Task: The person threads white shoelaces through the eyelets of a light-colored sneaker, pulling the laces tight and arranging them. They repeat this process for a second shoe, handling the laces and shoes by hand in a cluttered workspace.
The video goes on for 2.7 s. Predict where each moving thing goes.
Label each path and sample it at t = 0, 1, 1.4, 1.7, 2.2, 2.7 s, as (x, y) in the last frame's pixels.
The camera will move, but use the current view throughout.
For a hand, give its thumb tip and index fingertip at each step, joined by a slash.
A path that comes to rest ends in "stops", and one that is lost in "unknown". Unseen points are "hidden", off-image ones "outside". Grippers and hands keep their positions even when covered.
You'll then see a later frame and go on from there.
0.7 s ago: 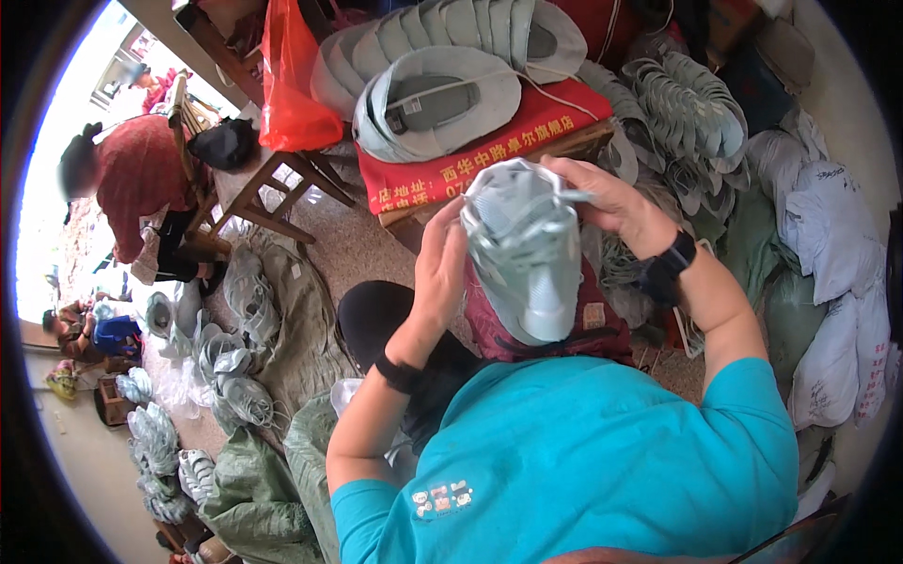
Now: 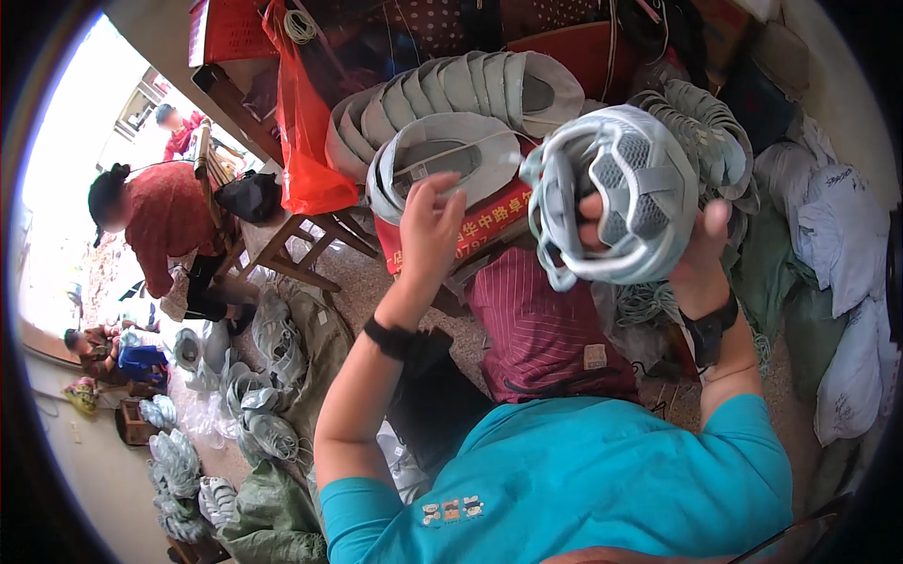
light grey laced sneaker uppers: (615, 195) (526, 175) (527, 178) (517, 174) (517, 156) (488, 145)
left hand: (462, 197)/(454, 180) (464, 186)/(455, 173) (514, 209)/(448, 162) (507, 200)/(445, 167) (403, 211)/(368, 196) (415, 201)/(369, 194)
right hand: (714, 204)/(603, 168) (482, 156)/(464, 181) (473, 203)/(493, 175) (527, 176)/(524, 177) (458, 191)/(469, 178) (426, 163)/(445, 158)

